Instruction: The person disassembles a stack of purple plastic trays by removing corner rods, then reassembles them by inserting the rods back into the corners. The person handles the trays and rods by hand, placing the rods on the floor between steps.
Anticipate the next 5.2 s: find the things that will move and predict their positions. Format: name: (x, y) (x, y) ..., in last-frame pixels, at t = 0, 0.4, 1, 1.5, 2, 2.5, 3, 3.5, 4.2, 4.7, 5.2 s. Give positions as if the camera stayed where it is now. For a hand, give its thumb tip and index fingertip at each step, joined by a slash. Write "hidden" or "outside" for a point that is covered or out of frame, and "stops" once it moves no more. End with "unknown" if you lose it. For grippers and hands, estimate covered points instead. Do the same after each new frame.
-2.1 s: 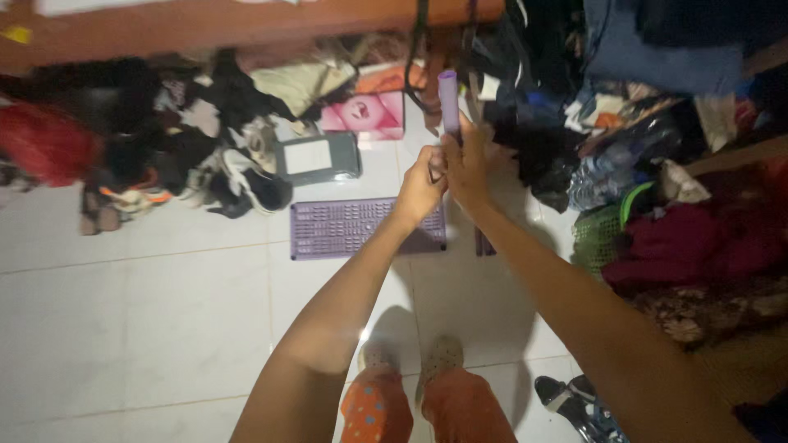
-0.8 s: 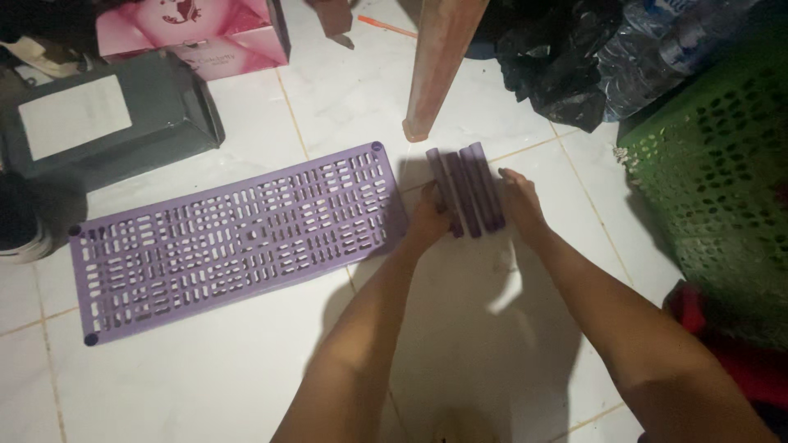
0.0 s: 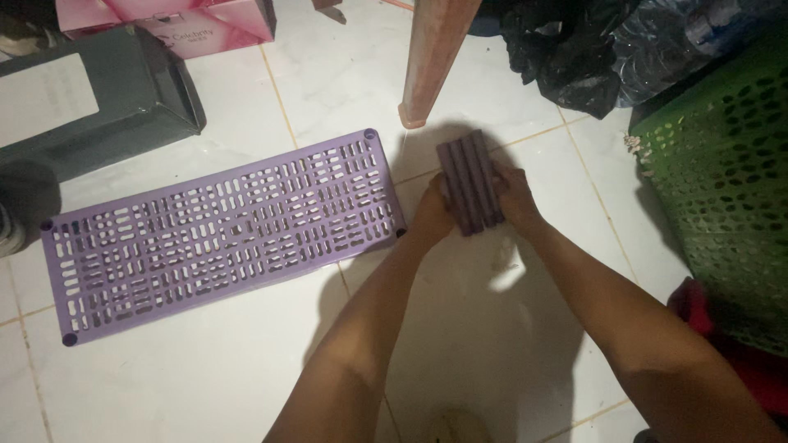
bunch of purple plastic rods: (470, 183) (467, 181) (466, 179) (476, 162) (512, 175) stops
left hand: (457, 205)/(445, 172) (456, 206)/(440, 172) (458, 196)/(456, 179) (463, 168)/(456, 136) (425, 148)/(404, 73) unknown
right hand: (498, 181)/(485, 167) (496, 179)/(487, 158) (490, 172)/(494, 160) (497, 159)/(510, 125) (489, 141)/(495, 71) unknown

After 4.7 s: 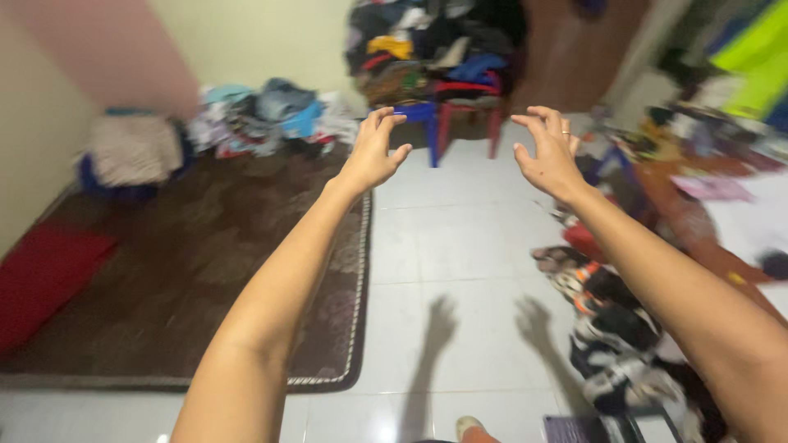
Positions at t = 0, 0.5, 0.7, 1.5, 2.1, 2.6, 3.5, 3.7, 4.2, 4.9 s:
left hand: (409, 149)/(403, 117) (302, 169)/(280, 141) (261, 209)/(233, 186) outside unknown
right hand: (517, 151)/(516, 121) (386, 138)/(372, 114) (337, 163)/(319, 141) outside outside outside outside outside outside outside

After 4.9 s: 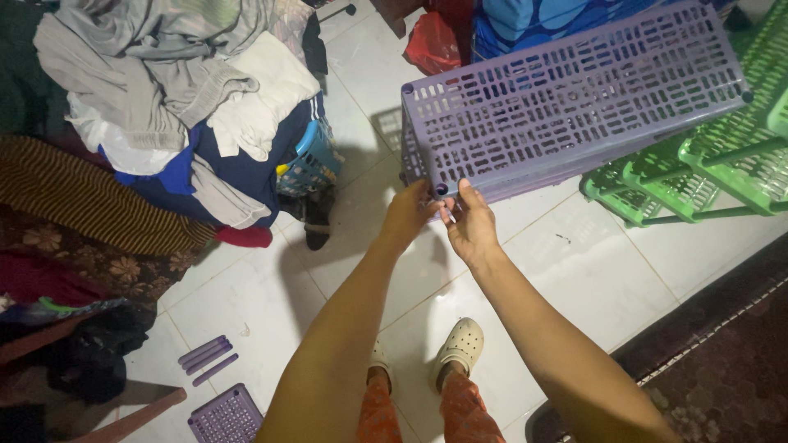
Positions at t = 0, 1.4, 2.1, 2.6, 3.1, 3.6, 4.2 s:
left hand: (441, 205)/(436, 187) (415, 195)/(414, 162) (403, 102)/(404, 46) (374, 92)/(376, 51) (409, 130)/(403, 105) (417, 127)/(418, 111) (413, 127)/(412, 107)
right hand: (465, 182)/(464, 186) (512, 180)/(536, 161) (504, 56)/outside (428, 41)/(423, 7) (405, 83)/(404, 76) (399, 114)/(411, 108) (408, 111)/(414, 108)

